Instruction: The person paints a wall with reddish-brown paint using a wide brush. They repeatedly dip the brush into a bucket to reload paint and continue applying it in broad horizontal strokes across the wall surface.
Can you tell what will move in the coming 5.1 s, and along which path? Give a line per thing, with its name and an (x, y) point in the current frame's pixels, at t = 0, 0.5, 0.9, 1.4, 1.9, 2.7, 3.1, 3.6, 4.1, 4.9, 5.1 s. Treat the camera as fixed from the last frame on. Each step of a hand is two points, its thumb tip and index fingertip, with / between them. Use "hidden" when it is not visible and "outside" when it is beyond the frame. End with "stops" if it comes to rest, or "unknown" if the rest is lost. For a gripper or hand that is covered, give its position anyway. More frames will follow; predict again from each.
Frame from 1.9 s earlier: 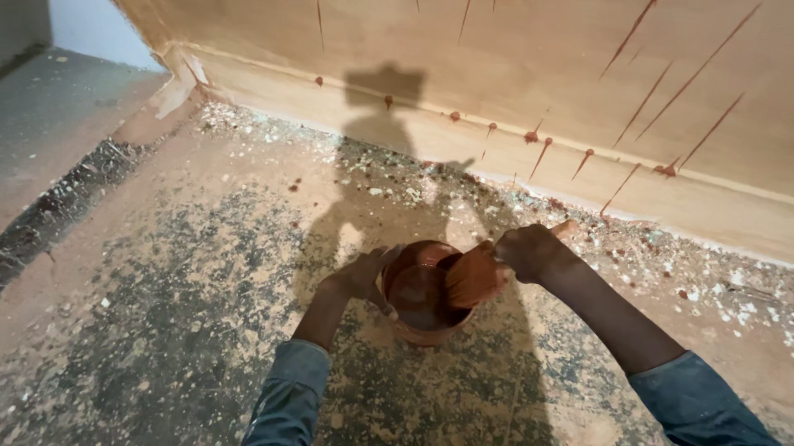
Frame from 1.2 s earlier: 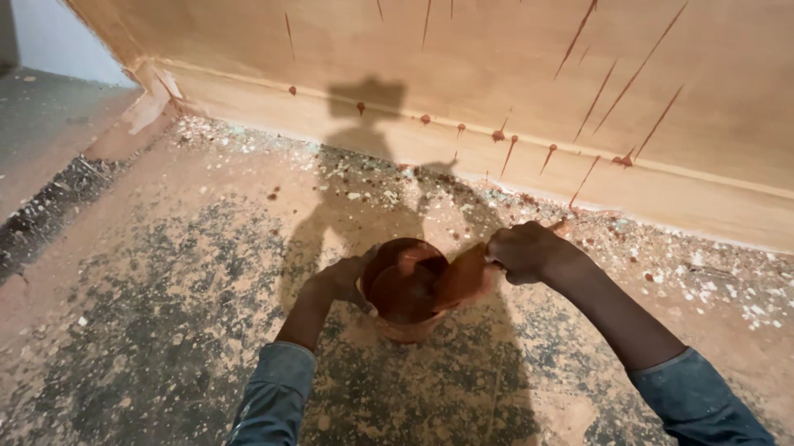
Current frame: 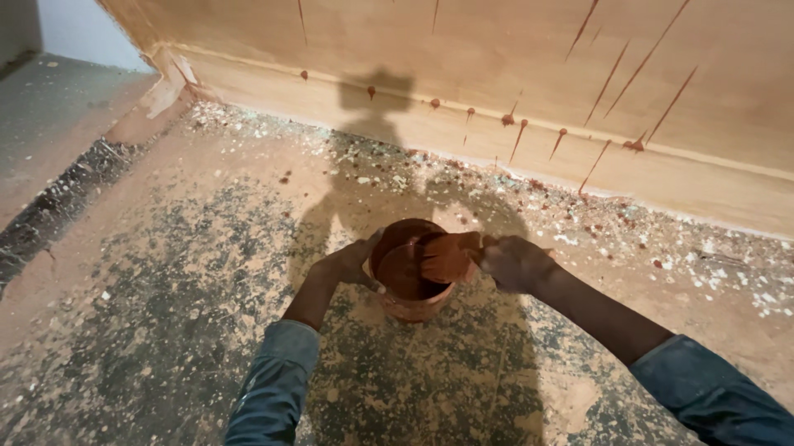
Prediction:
wide paint brush: (466, 255) (485, 273) (469, 263) (455, 267) (481, 284) (461, 269) (481, 275) (500, 263) (460, 252) (526, 217) (556, 171)
left hand: (376, 293)/(380, 226) (378, 286)/(377, 227) (379, 284)/(376, 222) (373, 292)/(378, 258) (373, 286)/(381, 247) (373, 282)/(380, 252) (372, 286)/(378, 252) (375, 285)/(388, 250) (373, 293)/(387, 255) (390, 245)/(360, 169) (410, 199)/(365, 130)
right hand: (500, 268)/(471, 243) (513, 282)/(489, 262) (502, 276)/(495, 275) (459, 267)/(479, 284) (487, 285)/(509, 302) (460, 274)/(470, 279) (482, 281)/(517, 289) (512, 274)/(542, 273) (490, 254)/(477, 233) (541, 230)/(552, 221) (549, 167)/(564, 174)

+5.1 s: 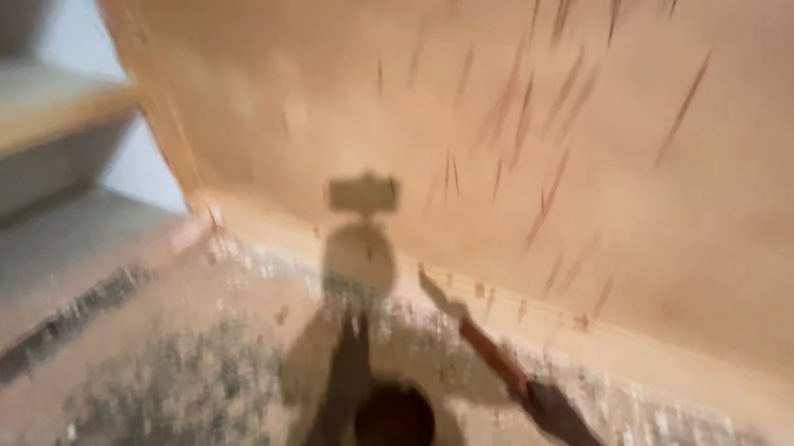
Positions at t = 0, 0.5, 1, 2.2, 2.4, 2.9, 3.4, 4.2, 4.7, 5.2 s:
wide paint brush: (506, 369) hidden hidden outside outside outside outside (412, 21) (592, 43) (461, 23)

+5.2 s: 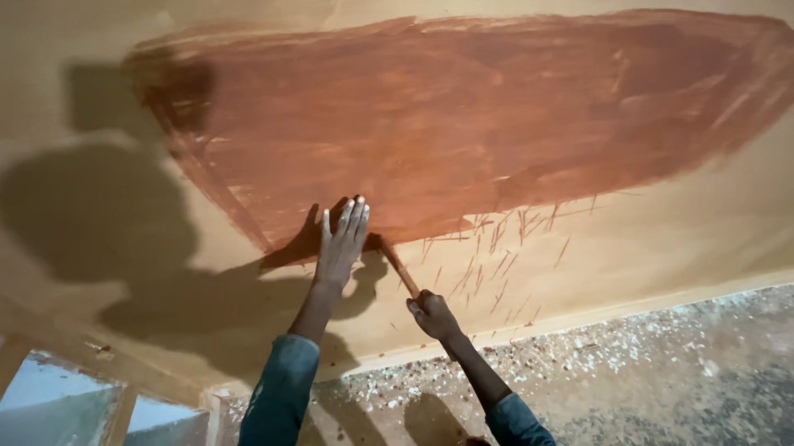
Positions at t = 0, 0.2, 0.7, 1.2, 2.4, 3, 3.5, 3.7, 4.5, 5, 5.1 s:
wide paint brush: (404, 275) (413, 272) (517, 268) (454, 258) (562, 225) (420, 243) (356, 258) (389, 243) (420, 257) (447, 246) (485, 239)
left hand: (350, 242)/(365, 206) (365, 233)/(377, 202) (400, 235)/(414, 210) (421, 214)/(432, 185) (439, 216)/(450, 180) (379, 206)/(383, 173) (333, 196)/(338, 162) (329, 204)/(339, 167) (355, 226)/(359, 175) (366, 234)/(378, 176) (371, 234)/(378, 174)
right hand: (409, 300)/(420, 306) (415, 290)/(420, 294) (500, 267)/(494, 279) (452, 273)/(454, 279) (550, 233)/(546, 240) (409, 258)/(410, 266) (360, 277)/(363, 281) (390, 261)/(389, 267) (416, 277)/(413, 275) (453, 265)/(449, 266) (483, 258)/(480, 263)

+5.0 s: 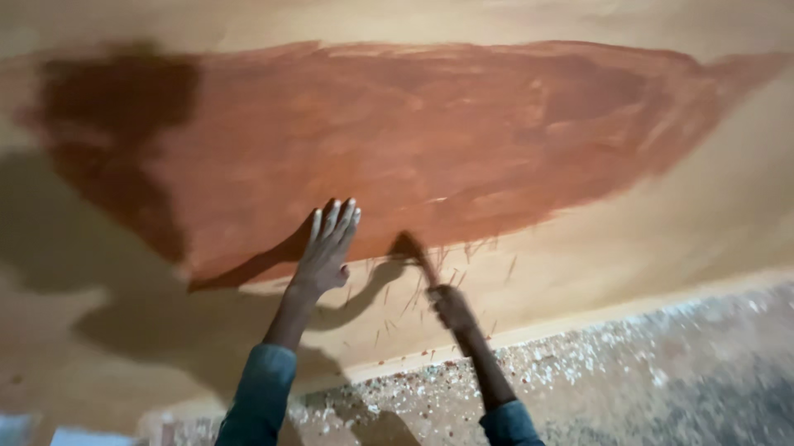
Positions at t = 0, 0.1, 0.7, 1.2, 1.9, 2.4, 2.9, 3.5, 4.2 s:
wide paint brush: (429, 274) (467, 267) (463, 223) (448, 297) (554, 247) (501, 269) (542, 251) (662, 230) (580, 252)
left hand: (347, 268)/(358, 210) (352, 269)/(359, 209) (380, 232)/(386, 180) (410, 237)/(416, 196) (443, 243)/(444, 201) (469, 235)/(476, 204) (501, 239)/(514, 201) (558, 234)/(573, 191) (605, 226)/(600, 190)
right hand: (435, 294)/(431, 294) (465, 286)/(462, 291) (469, 251)/(477, 249) (454, 310)/(458, 312) (544, 258)/(540, 271) (507, 281)/(512, 299) (551, 254)/(548, 277) (669, 237)/(648, 252) (592, 276)/(589, 277)

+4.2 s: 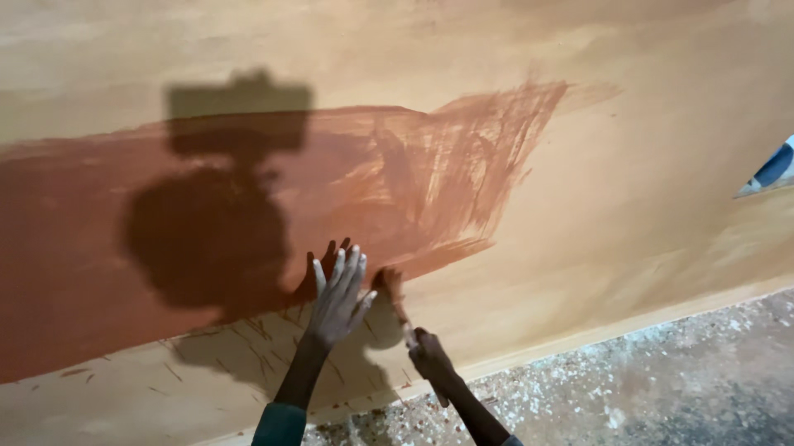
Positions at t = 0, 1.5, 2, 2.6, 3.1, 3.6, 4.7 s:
wide paint brush: (402, 315) (497, 293) (534, 149) (501, 313) (553, 158) (512, 186) (519, 173)
left hand: (373, 294)/(361, 256) (403, 281)/(389, 235) (458, 230)/(455, 162) (445, 196)/(472, 123) (443, 190)/(464, 117) (441, 195)/(451, 120) (440, 201)/(447, 128)
right hand: (412, 341)/(411, 343) (497, 302)/(497, 321) (557, 165)/(513, 188) (509, 298)/(487, 320) (580, 142)/(543, 168) (540, 194)/(506, 215) (545, 159)/(508, 184)

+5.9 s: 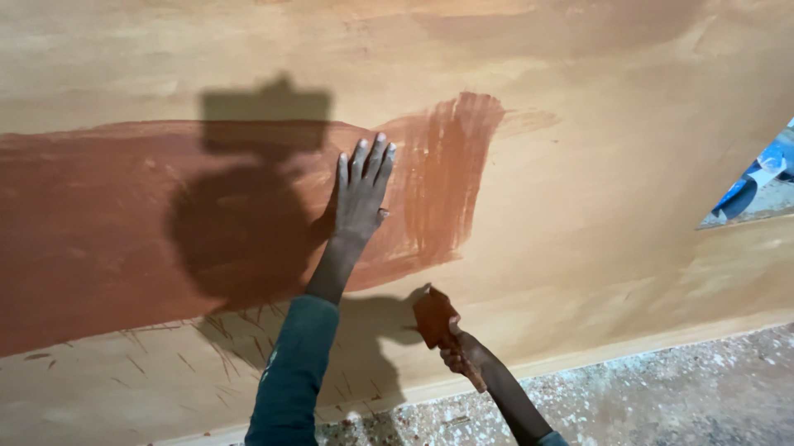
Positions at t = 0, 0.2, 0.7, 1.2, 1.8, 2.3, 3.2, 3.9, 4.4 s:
wide paint brush: (443, 332) (449, 316) (479, 169) (441, 208) (432, 299) (440, 192) (417, 255) (415, 261) (465, 140)
left hand: (387, 212)/(391, 146) (382, 214)/(387, 145) (367, 213)/(385, 146) (372, 209)/(381, 143) (373, 208)/(380, 139) (355, 210)/(361, 152) (350, 210)/(347, 156) (352, 209)/(349, 159) (344, 209)/(352, 151)
right hand: (450, 316)/(444, 343) (452, 308)/(449, 329) (493, 186)/(479, 212) (446, 239)/(463, 226) (436, 304)/(440, 307) (455, 212)/(465, 217) (417, 282)/(427, 290) (421, 259)/(407, 258) (476, 156)/(460, 171)

